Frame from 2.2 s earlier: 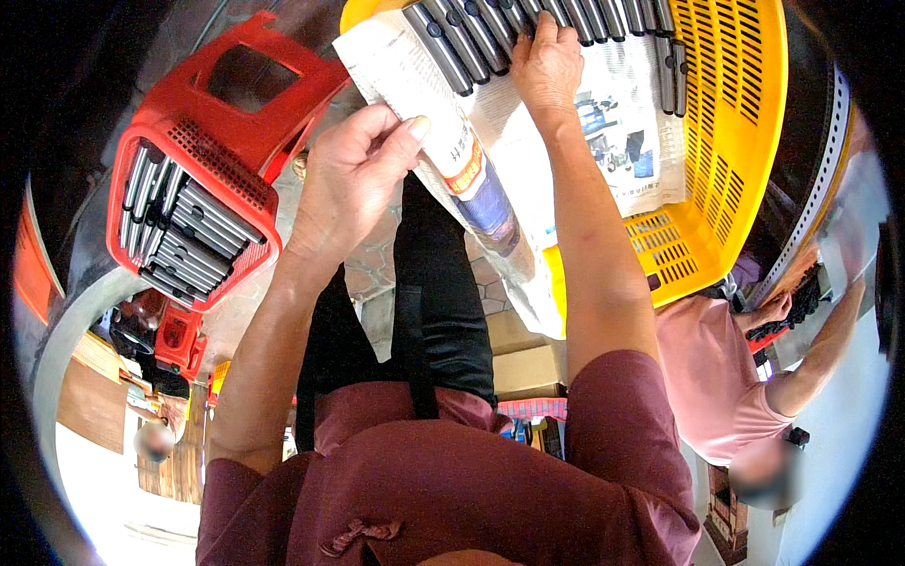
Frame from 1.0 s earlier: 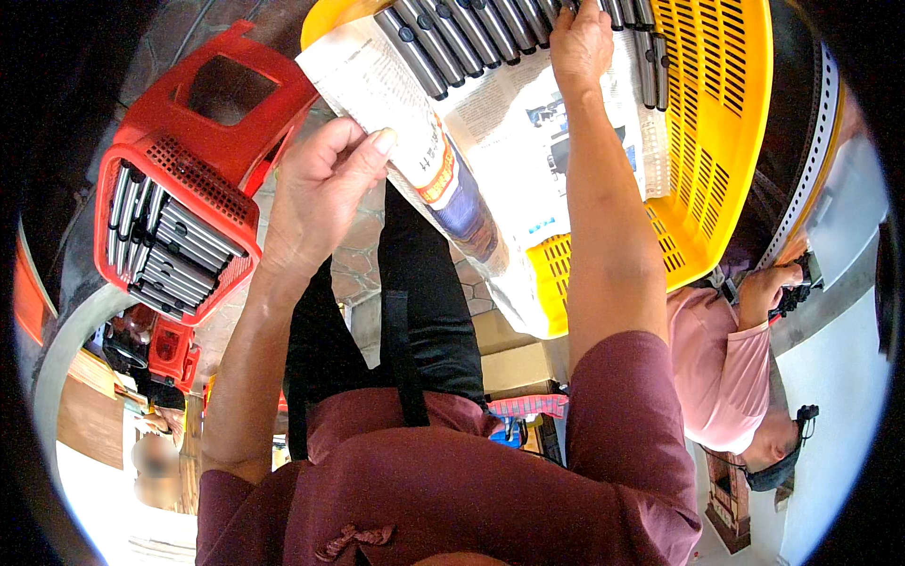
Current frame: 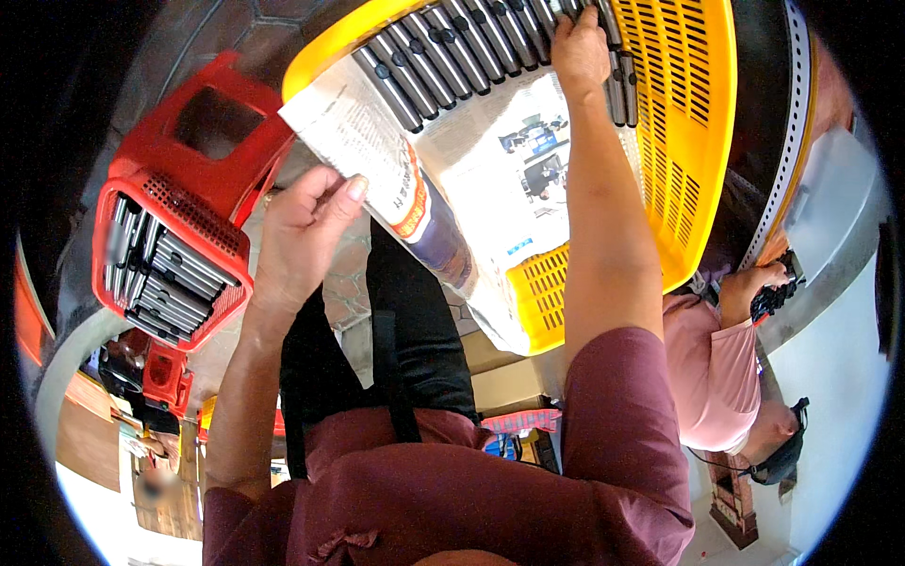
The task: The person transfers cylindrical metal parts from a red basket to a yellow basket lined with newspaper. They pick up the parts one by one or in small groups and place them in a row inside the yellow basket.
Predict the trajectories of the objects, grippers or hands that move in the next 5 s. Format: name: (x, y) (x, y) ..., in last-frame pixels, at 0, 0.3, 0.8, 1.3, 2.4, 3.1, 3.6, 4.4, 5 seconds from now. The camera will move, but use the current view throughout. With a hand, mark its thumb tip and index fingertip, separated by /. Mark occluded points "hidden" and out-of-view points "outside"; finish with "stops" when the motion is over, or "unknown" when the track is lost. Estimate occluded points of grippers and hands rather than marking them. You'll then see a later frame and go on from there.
steel tube with black button: hidden hidden hidden hidden (266, 334) (364, 220) (364, 202) stops
left hand: (358, 187)/(358, 196) (274, 300)/(273, 300) (163, 244)/(151, 231) (154, 221)/(139, 211) (279, 354)/(252, 319) (371, 245)/(350, 218) (372, 227)/(350, 195) (376, 224)/(352, 195) (375, 220)/(351, 189)
right hand: (565, 21)/(589, 14) (583, 32)/(596, 22) (575, 37)/(598, 29) (377, 168)/(368, 122) (447, 124)/(436, 118) (411, 106)/(424, 82) (435, 90)/(457, 62) (485, 59)/(515, 40) (524, 43)/(556, 25)

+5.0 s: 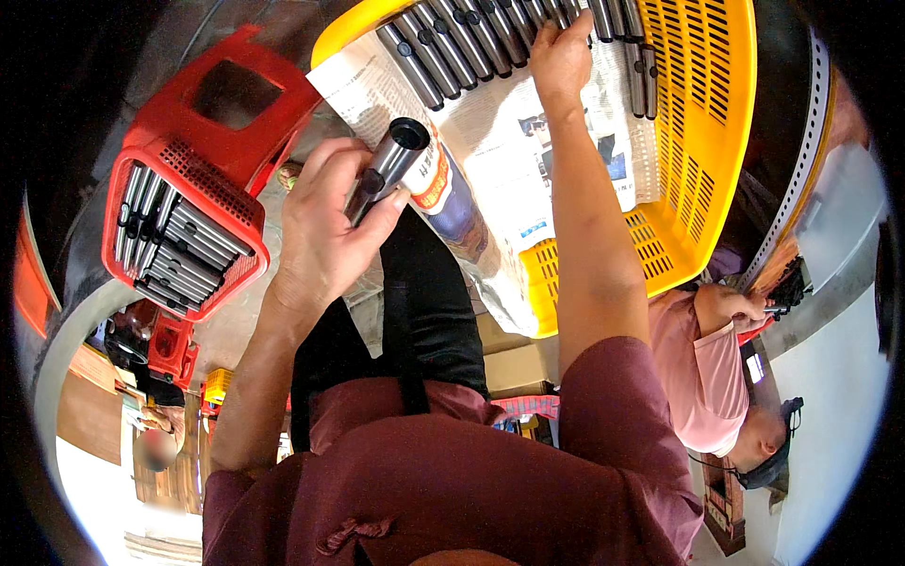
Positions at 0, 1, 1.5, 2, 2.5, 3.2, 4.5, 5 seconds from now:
steel tube with black button: (385, 170) (364, 175) (493, 131) (548, 108) (586, 75) (596, 7) (593, 12) hidden
left hand: (396, 193)/(374, 162) (389, 204)/(362, 181) (524, 127)/(516, 133) (535, 141)/(527, 111) (528, 169)/(536, 132) (501, 164)/(510, 151) (500, 167)/(502, 158) (497, 168)/(506, 151)
right hand: (546, 28)/(579, 13) (590, 16)/(617, 16) (613, 88)/(585, 62) (618, 114)/(603, 85) (586, 67)/(582, 61) (591, 9)/outside (589, 4)/(598, 4) outside

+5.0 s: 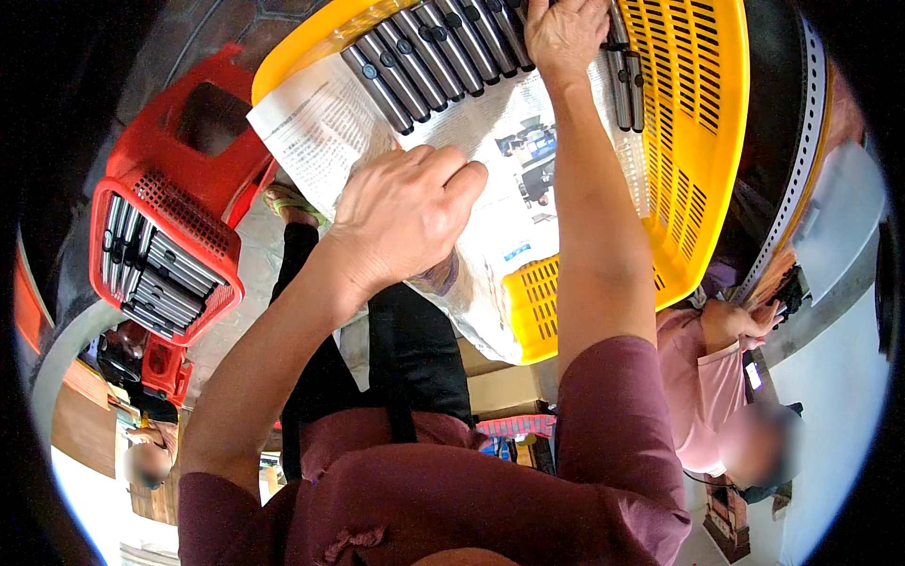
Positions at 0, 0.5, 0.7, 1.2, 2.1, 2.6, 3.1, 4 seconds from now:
steel tube with black button: hidden hidden hidden (578, 22) (568, 28) (530, 69) (455, 153) (458, 148)
left hand: (460, 195)/(469, 176) (459, 200)/(470, 176) (458, 199)/(470, 178) (464, 193)/(470, 179) (461, 193)/(471, 173) (471, 168)/(480, 99) (463, 148)/(445, 89) (469, 151)/(461, 93)
right hand: outside outside outside (589, 25)/(607, 18) (555, 35)/(582, 26) (523, 115)/(545, 109) (549, 110)/(556, 103) (580, 38)/(584, 47)

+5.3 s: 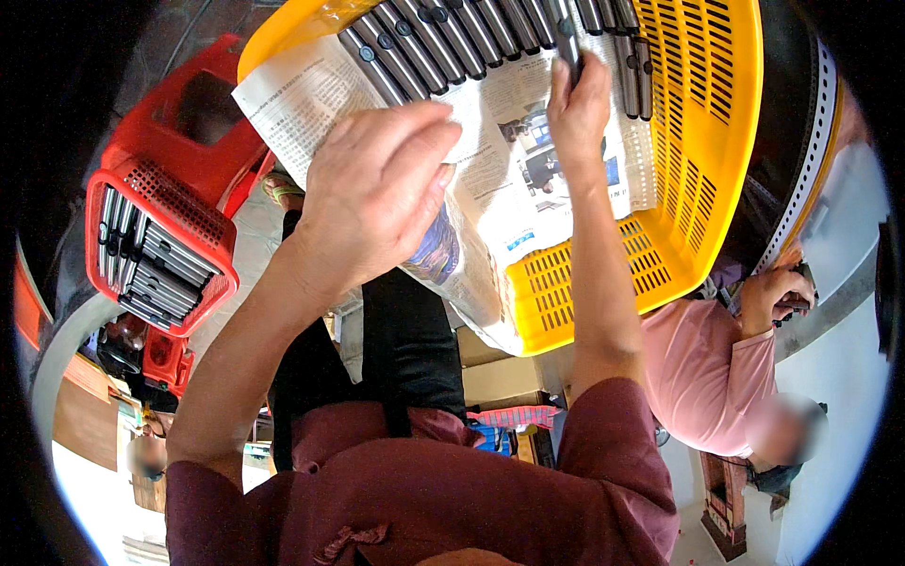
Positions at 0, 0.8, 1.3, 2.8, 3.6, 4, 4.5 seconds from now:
steel tube with black button: (567, 40) (572, 2) (568, 3) hidden hidden hidden hidden
pair of steel tubes: hidden hidden hidden hidden hidden (180, 264) (197, 307)
steel tube with black button: hidden hidden hidden hidden hidden (170, 285) (166, 324)
steel tube with black button: hidden hidden hidden hidden hidden (169, 300) (163, 340)
left hand: (441, 169)/(457, 127) (449, 177)/(456, 151) (449, 171)/(452, 151) (179, 321)/(164, 313) (167, 276)/(171, 266) (165, 288)/(170, 272) (160, 332)/(175, 307)
right hand: (552, 62)/(574, 50) outside outside (145, 264)/(133, 242) (191, 284)/(193, 266) (179, 300)/(179, 281) (203, 357)/(197, 327)

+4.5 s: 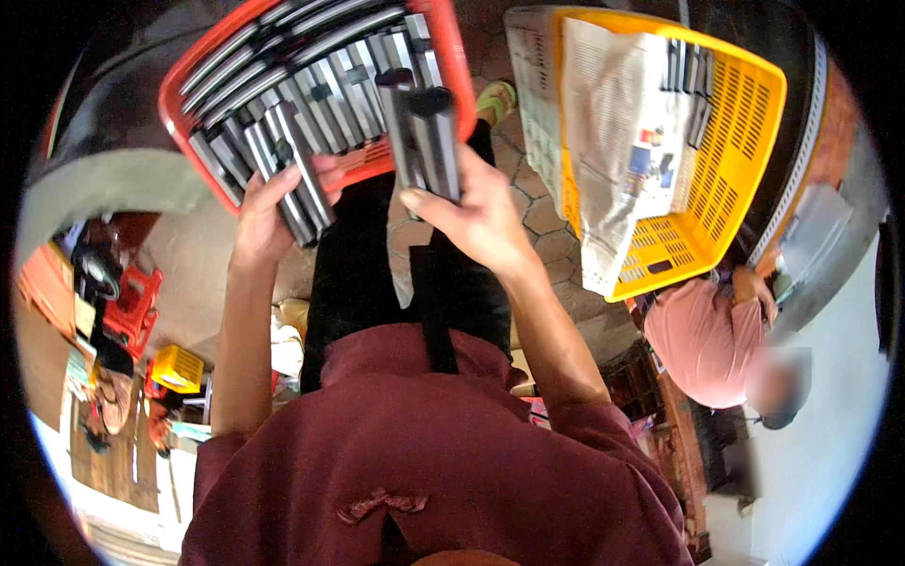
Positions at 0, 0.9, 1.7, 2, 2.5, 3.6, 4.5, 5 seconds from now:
pair of steel tubes: (421, 139) (576, 117) (585, 116) (586, 114) (587, 111) (610, 126) stops
steel tube with black button: (300, 163) (566, 125) (538, 132) (537, 132) (572, 135) (646, 133) (624, 123) (620, 123)
steel tube with black button: (279, 184) (564, 121) (538, 127) (537, 128) (574, 131) (607, 154) (603, 154) (646, 145)
left hand: (296, 164)/(318, 150) (590, 133)/(564, 100) (568, 140)/(540, 110) (561, 141)/(544, 128) (599, 147)/(574, 135) (625, 149)/(611, 157) (622, 168)/(604, 158) (657, 192)/(643, 157)
right hand: (411, 196)/(421, 157) (580, 138)/(588, 126) (591, 131)/(600, 122) (587, 132)/(605, 121) (583, 131)/(605, 120) (633, 152)/(640, 144) (625, 130)/(636, 121) (638, 182)/(662, 154)

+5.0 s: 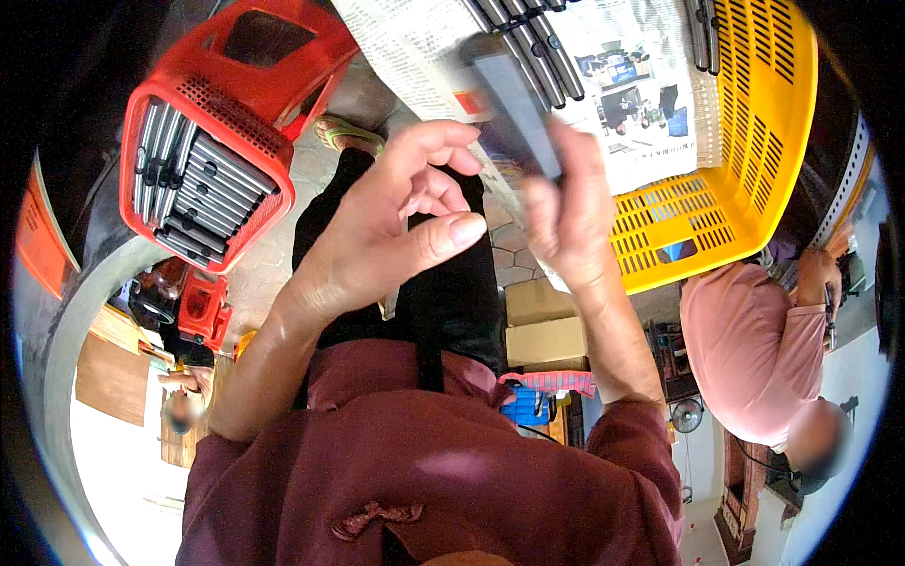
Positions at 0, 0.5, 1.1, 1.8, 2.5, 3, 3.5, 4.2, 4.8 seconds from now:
steel tube with black button: (512, 106) (572, 54) (572, 51) hidden hidden hidden hidden hidden hidden
curved steel tube: hidden hidden hidden hidden (174, 199) (170, 195) (165, 199) (180, 210) (312, 252)
bunch of curved steel tubes: hidden hidden hidden hidden (165, 182) (150, 193) (139, 219) (159, 246) (183, 315)
left hand: (474, 215)/(471, 144) (448, 194)/(457, 168) (405, 209)/(414, 183) (189, 226)/(176, 219) (172, 200)/(159, 178) (161, 209)/(160, 173) (137, 218)/(145, 175) (136, 241)/(146, 205) (145, 329)/(161, 239)
right hand: (518, 172)/(548, 111) (578, 72)/(591, 57) (582, 72)/(593, 58) (200, 199)/(189, 184) (167, 196)/(180, 190) (162, 183)/(169, 177) (156, 190)/(160, 183) (167, 203)/(174, 175) (330, 226)/(410, 189)

